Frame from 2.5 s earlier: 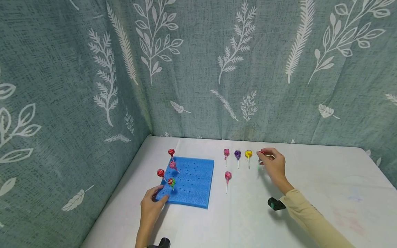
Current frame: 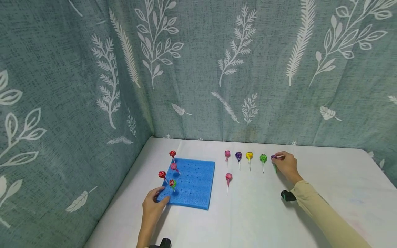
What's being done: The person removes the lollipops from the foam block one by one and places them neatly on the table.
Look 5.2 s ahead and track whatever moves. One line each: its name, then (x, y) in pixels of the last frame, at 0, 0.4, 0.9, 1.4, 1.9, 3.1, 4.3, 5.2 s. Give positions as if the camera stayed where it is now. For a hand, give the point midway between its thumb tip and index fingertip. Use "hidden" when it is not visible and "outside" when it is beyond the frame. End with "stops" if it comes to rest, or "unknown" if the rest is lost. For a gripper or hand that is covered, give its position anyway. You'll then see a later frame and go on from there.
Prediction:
green and red lollipop: (172, 185) (172, 185) (172, 185) (172, 185) (172, 185) (172, 185) (174, 187) (186, 175)
right hand: (268, 157) (269, 154) (253, 153) (238, 158) (220, 170) (178, 178) (167, 186) (179, 173)

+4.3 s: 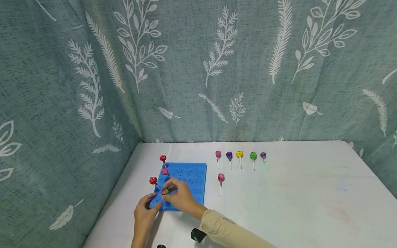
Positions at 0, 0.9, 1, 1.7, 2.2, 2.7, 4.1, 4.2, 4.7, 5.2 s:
green and red lollipop: (166, 192) (177, 179) (181, 178) (202, 169) (211, 167) (223, 170) (232, 179) stops
right hand: (158, 191) (170, 177) (172, 176) (195, 168) (204, 165) (215, 166) (224, 174) stops

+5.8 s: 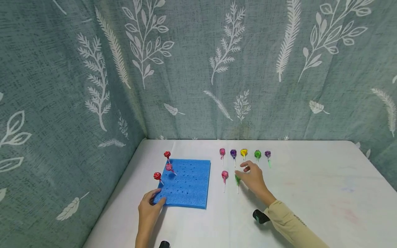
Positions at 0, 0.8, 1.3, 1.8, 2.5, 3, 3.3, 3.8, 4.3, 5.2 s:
pink and red lollipop: (169, 168) (169, 168) (169, 168) (169, 168) (169, 174) (168, 172) (170, 172) (178, 164) (188, 154) (214, 157)
right hand: (232, 168) (207, 162) (187, 162) (170, 164) (162, 175) (161, 173) (162, 172) (171, 163) (182, 153) (206, 155)

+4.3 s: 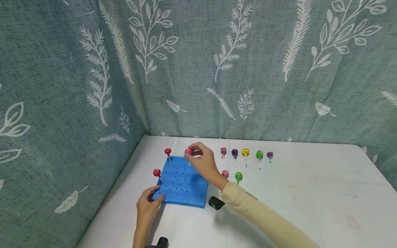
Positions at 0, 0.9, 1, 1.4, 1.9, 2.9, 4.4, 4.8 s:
pink and red lollipop: (189, 152) (214, 156) (217, 156) (226, 157) (236, 160) (247, 169) (249, 176) (248, 175)
right hand: (182, 151) (207, 154) (210, 154) (218, 155) (228, 158) (240, 165) (242, 174) (242, 173)

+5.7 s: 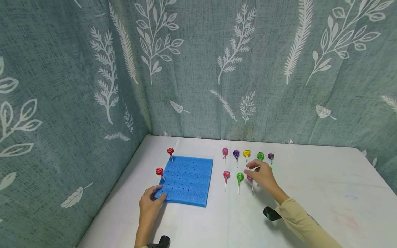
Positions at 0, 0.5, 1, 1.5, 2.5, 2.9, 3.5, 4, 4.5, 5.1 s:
red lollipop: (171, 152) (171, 152) (171, 152) (171, 152) (171, 152) (171, 152) (167, 153) (166, 157) (170, 148) (175, 143)
right hand: (240, 168) (224, 163) (207, 160) (196, 158) (178, 157) (170, 154) (160, 152) (160, 157) (164, 149) (169, 144)

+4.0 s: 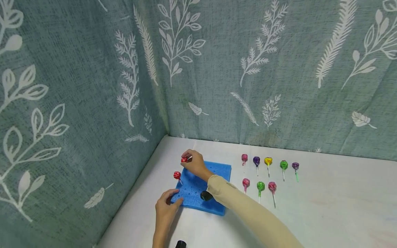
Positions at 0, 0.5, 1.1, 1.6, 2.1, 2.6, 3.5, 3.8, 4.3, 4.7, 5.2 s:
red lollipop: (184, 160) (188, 152) (194, 148) (202, 156) (213, 162) (224, 166) (237, 171) (241, 173) (243, 177) (245, 178) (254, 177)
right hand: (177, 159) (182, 152) (187, 148) (195, 156) (206, 161) (216, 165) (230, 169) (233, 171) (235, 174) (237, 176) (246, 173)

